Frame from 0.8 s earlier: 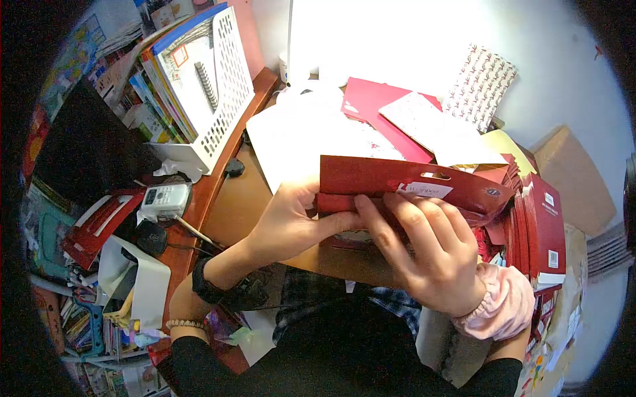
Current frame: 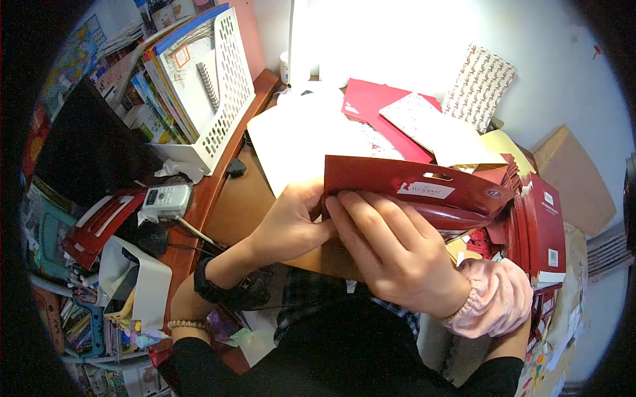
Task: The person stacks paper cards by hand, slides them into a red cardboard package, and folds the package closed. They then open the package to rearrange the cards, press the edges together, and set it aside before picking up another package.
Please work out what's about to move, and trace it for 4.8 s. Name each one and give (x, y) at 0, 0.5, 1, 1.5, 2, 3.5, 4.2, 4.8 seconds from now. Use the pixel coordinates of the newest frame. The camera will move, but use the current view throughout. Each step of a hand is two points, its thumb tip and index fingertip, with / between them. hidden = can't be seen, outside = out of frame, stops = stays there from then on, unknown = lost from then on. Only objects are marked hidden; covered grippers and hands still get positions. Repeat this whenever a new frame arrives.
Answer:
red cardboard package with card pictures: (415, 198) (406, 206) (408, 210) (411, 215) (413, 222) (389, 172) (401, 174) (431, 168)
left hand: (343, 218)/(362, 185) (367, 227)/(373, 187) (373, 229)/(381, 189) (376, 227)/(378, 190) (374, 239)/(378, 203) (329, 178)/(322, 135) (353, 171)/(351, 129) (376, 192)/(371, 142)
right hand: (368, 247)/(344, 200) (423, 239)/(412, 204) (435, 232)/(436, 209) (458, 237)/(517, 169) (445, 239)/(449, 215) (454, 256)/(465, 181) (436, 266)/(437, 255) (455, 261)/(457, 243)

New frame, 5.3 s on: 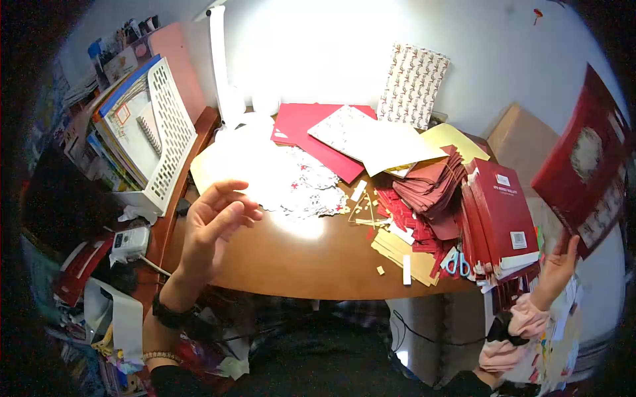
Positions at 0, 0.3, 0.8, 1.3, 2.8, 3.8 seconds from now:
red cardboard package with card pictures: (588, 167) (593, 234) hidden hidden hidden hidden
flat red money wallet package with barcode: (507, 211) (507, 211) (507, 211) (507, 211) (459, 200) (319, 227)
left hand: (237, 205)/(244, 184) (242, 208)/(247, 197) (261, 214)/(262, 207) (277, 211)/(281, 206) (264, 222)/(279, 220) (259, 217)/(265, 208)
right hand: (571, 240)/(572, 228) (575, 266)/(575, 257) (539, 283)/(536, 278) (534, 277)/(531, 273) (499, 276)/(494, 257) (372, 294)/(357, 282)

